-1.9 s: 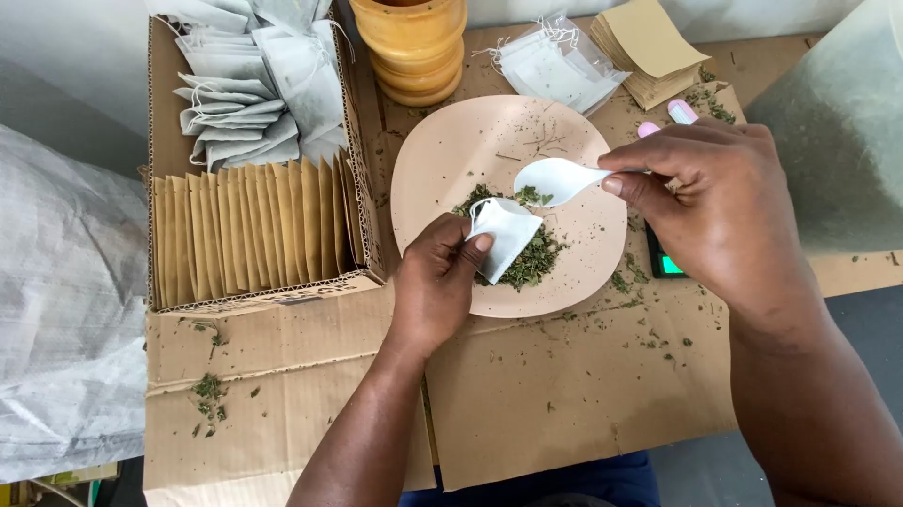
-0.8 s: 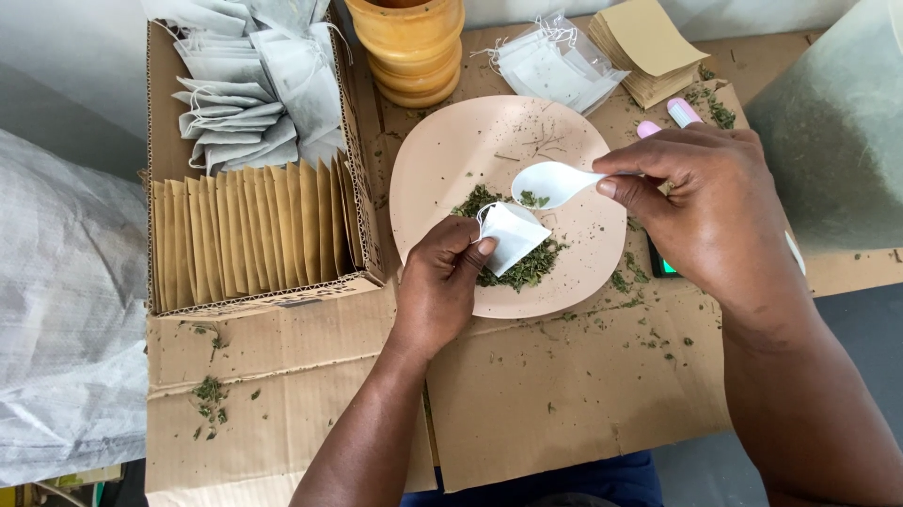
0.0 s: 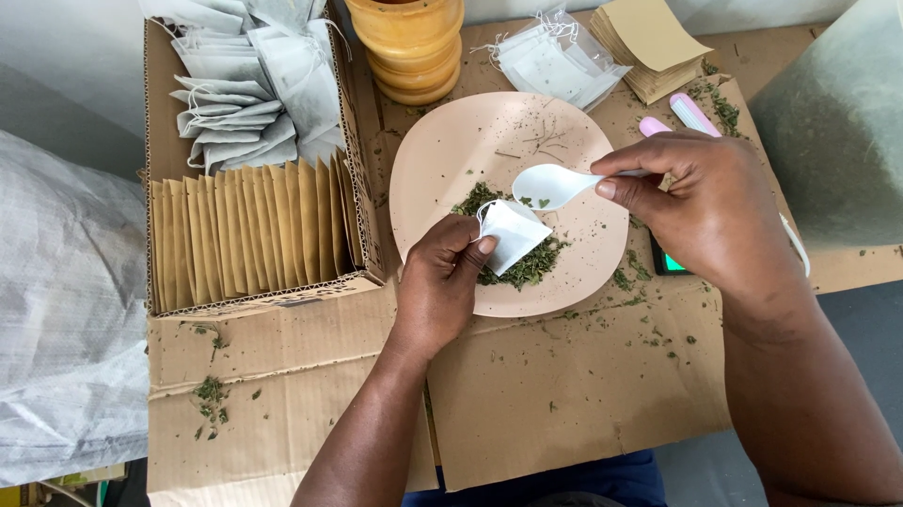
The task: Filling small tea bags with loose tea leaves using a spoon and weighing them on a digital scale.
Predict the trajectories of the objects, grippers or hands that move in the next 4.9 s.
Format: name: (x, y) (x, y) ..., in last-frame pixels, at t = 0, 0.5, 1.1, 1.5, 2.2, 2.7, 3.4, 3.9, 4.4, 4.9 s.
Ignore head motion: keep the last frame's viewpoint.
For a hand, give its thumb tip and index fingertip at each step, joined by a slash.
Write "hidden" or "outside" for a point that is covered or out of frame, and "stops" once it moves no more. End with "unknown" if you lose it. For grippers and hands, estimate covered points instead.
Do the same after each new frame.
white drawstring tea bag: (512, 235) (494, 217) (513, 241) (505, 246) (495, 241) (496, 243) (499, 245) (497, 243) (499, 245) (540, 276)
white plastic spoon: (587, 180) (566, 211) (556, 221) stops
left hand: (490, 235)/(467, 264) (477, 225)/(483, 233) (520, 252)/(517, 223) (503, 246)/(505, 240) (505, 243)/(500, 239) (502, 244)/(499, 239) (505, 244)/(504, 241) (502, 242)/(501, 241) (504, 244)/(502, 241) (550, 277)/(549, 273)
right hand: (598, 186)/(592, 166) (584, 219)/(575, 207) (539, 236)/(535, 226) (640, 213)/(627, 201) (745, 233)/(689, 219) (745, 225)/(690, 219) (727, 230)/(725, 209) (716, 250)/(718, 212) (713, 250)/(713, 217) (619, 281)/(624, 247)

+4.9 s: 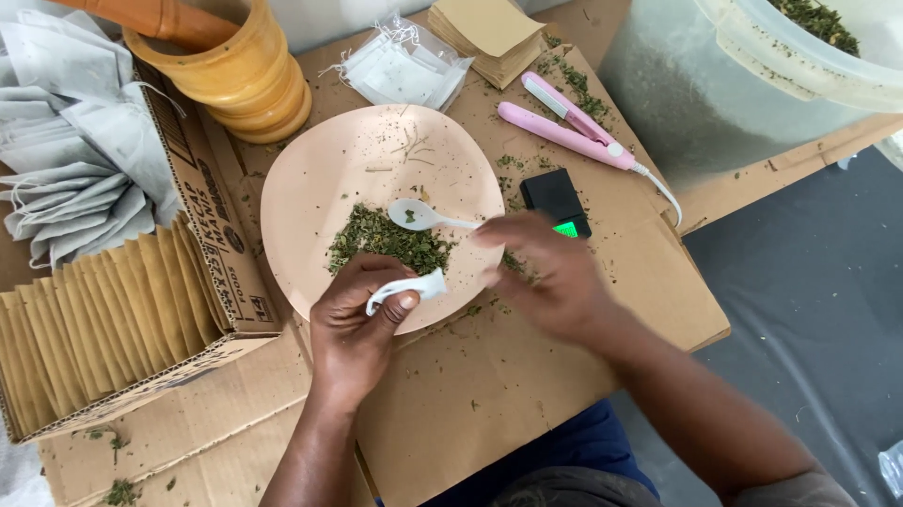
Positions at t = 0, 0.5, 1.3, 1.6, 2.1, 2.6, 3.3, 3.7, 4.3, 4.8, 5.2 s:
white drawstring tea bag: (411, 289) (466, 246) (555, 185) stops
left hand: (415, 289)/(414, 285) (422, 296)/(414, 259) (404, 284)/(401, 255) (401, 285)/(397, 255) (389, 280)/(383, 251) stops
right hand: (485, 274)/(478, 241) (488, 255)/(485, 219) (573, 187)/(583, 147) (582, 178)/(591, 149) (610, 163)/(603, 157) (612, 162)/(606, 156) (613, 162)/(607, 157) (613, 163)/(607, 158) (613, 162)/(607, 158) (612, 163)/(606, 158) (595, 164)/(592, 160)

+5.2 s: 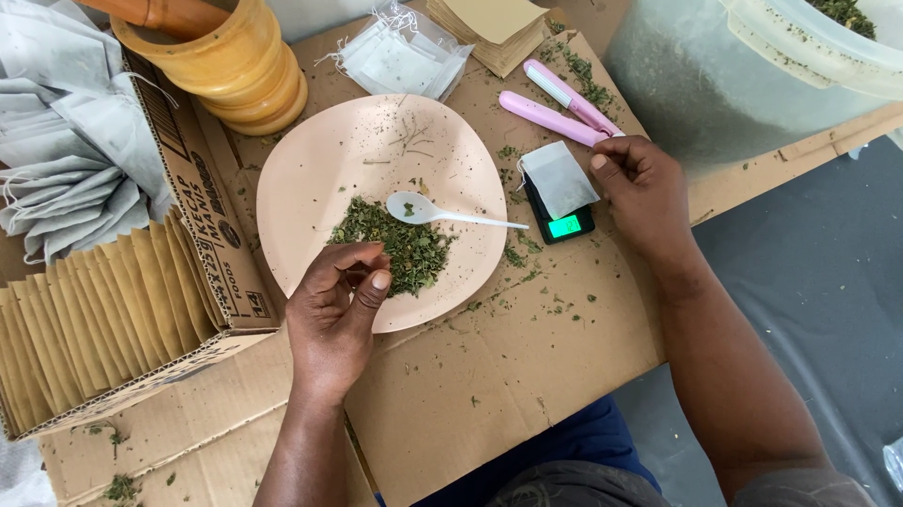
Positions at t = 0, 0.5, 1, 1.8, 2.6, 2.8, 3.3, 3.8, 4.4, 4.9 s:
white drawstring tea bag: (559, 180) (559, 180) (558, 179) (544, 148) (354, 258) (353, 260) (362, 265) (363, 267) (354, 259) (376, 284)
white plastic spoon: (446, 215) (446, 215) (446, 215) (446, 215) (436, 212) (448, 212) (442, 187) (418, 213) (443, 205) (427, 221)
left hand: (385, 271)/(381, 246) (384, 271)/(380, 247) (385, 271)/(381, 246) (374, 271)/(361, 239) (338, 262)/(329, 255) (330, 259)/(330, 258) (330, 262)/(343, 252) (329, 263)/(343, 260) (328, 256)/(333, 252) (359, 269)/(370, 280)
right hand: (598, 153)/(595, 148) (589, 154)/(584, 149) (585, 158)/(582, 149) (572, 162)/(579, 148) (425, 220)/(418, 200) (458, 227)/(446, 207) (452, 197)/(434, 183) (425, 222)/(401, 212) (455, 212)/(438, 205) (352, 263)/(325, 231)

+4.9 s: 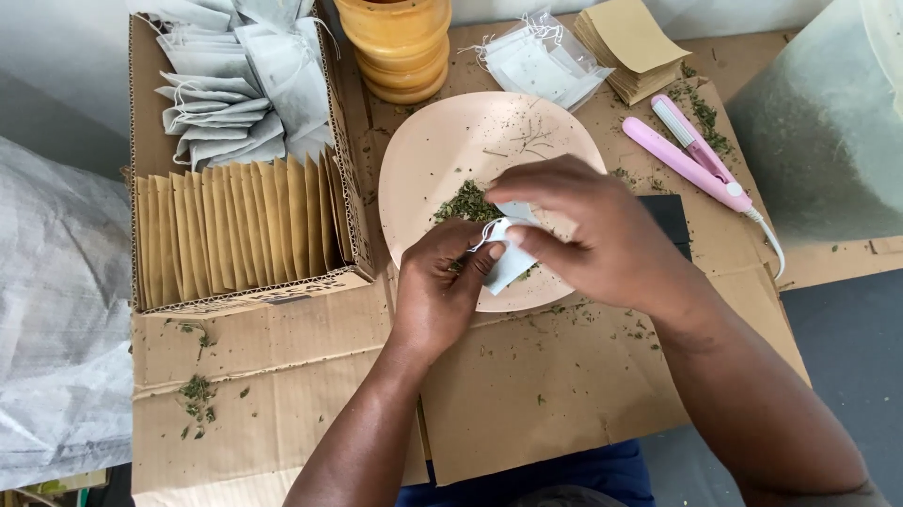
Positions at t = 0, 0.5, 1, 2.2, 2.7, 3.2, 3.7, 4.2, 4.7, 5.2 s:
white drawstring tea bag: (508, 259) (503, 269) (493, 258) (485, 253) (478, 248) (474, 250) (471, 248) (473, 251) (479, 225) (492, 197)
left hand: (499, 241)/(501, 254) (505, 253)/(502, 230) (488, 239)/(488, 226) (464, 225)/(454, 217) (474, 233)/(443, 199) (470, 236)/(438, 201) (469, 234)/(438, 202) (472, 239)/(442, 207) (479, 215)/(454, 180) (492, 183)/(469, 152)
right hand: (503, 232)/(484, 197) (505, 237)/(478, 232) (515, 238)/(499, 230) (499, 272)/(503, 203) (555, 246)/(557, 198) (725, 244)/(681, 219) (716, 233)/(673, 222) (746, 225)/(716, 216) (697, 237)/(708, 214) (696, 239)/(707, 213)

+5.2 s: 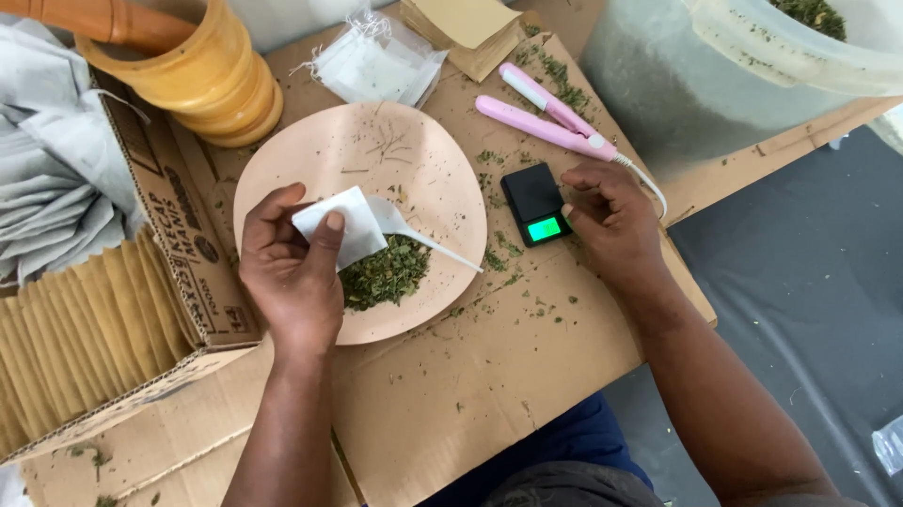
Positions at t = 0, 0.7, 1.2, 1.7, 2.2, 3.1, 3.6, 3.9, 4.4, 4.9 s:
white drawstring tea bag: (341, 228) (341, 235) (366, 239) (442, 240) (543, 172) (534, 189) stops
left hand: (333, 215)/(295, 192) (332, 223)/(293, 202) (358, 228)/(321, 201) (434, 226)/(397, 193) (361, 264)/(296, 208) (347, 280)/(290, 235) (321, 278)/(282, 247) (325, 278)/(284, 249) stops
right hand: (567, 205)/(568, 178) (564, 210)/(561, 176) (572, 199)/(572, 174) (468, 266)/(474, 209) (552, 198)/(560, 170) (590, 182)/(586, 171) (609, 177)/(596, 174) stops

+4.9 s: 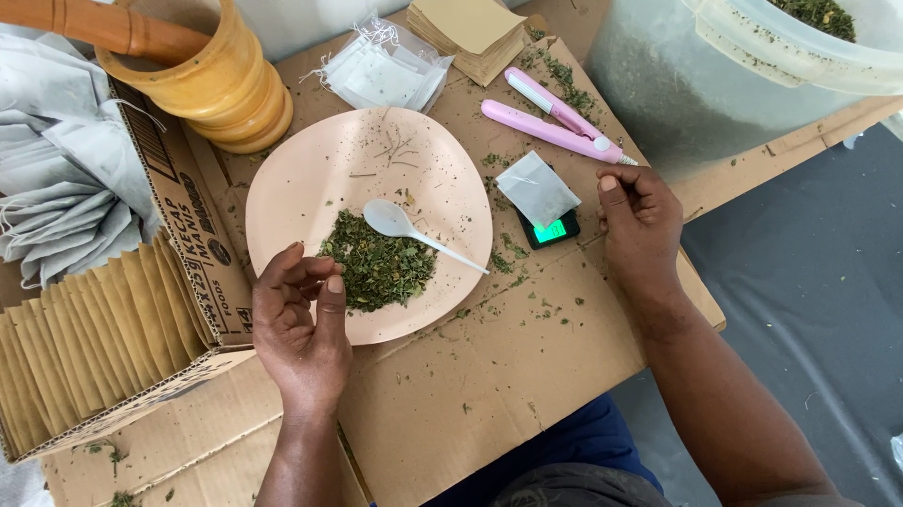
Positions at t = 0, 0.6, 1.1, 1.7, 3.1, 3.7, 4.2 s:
white drawstring tea bag: (538, 190) (538, 190) (538, 190) (538, 190) (534, 189) (394, 233) (386, 231)
left hand: (333, 279)/(297, 250) (335, 279)/(299, 250) (333, 279)/(300, 250) (333, 278)/(301, 250) (376, 287)/(358, 248) (385, 252)/(385, 252) (371, 252)/(367, 253)
right hand: (612, 178)/(601, 175) (612, 178)/(600, 175) (612, 177)/(600, 175) (605, 180)/(594, 177) (580, 191)/(580, 174) (529, 189)/(533, 168) (569, 190)/(538, 193)

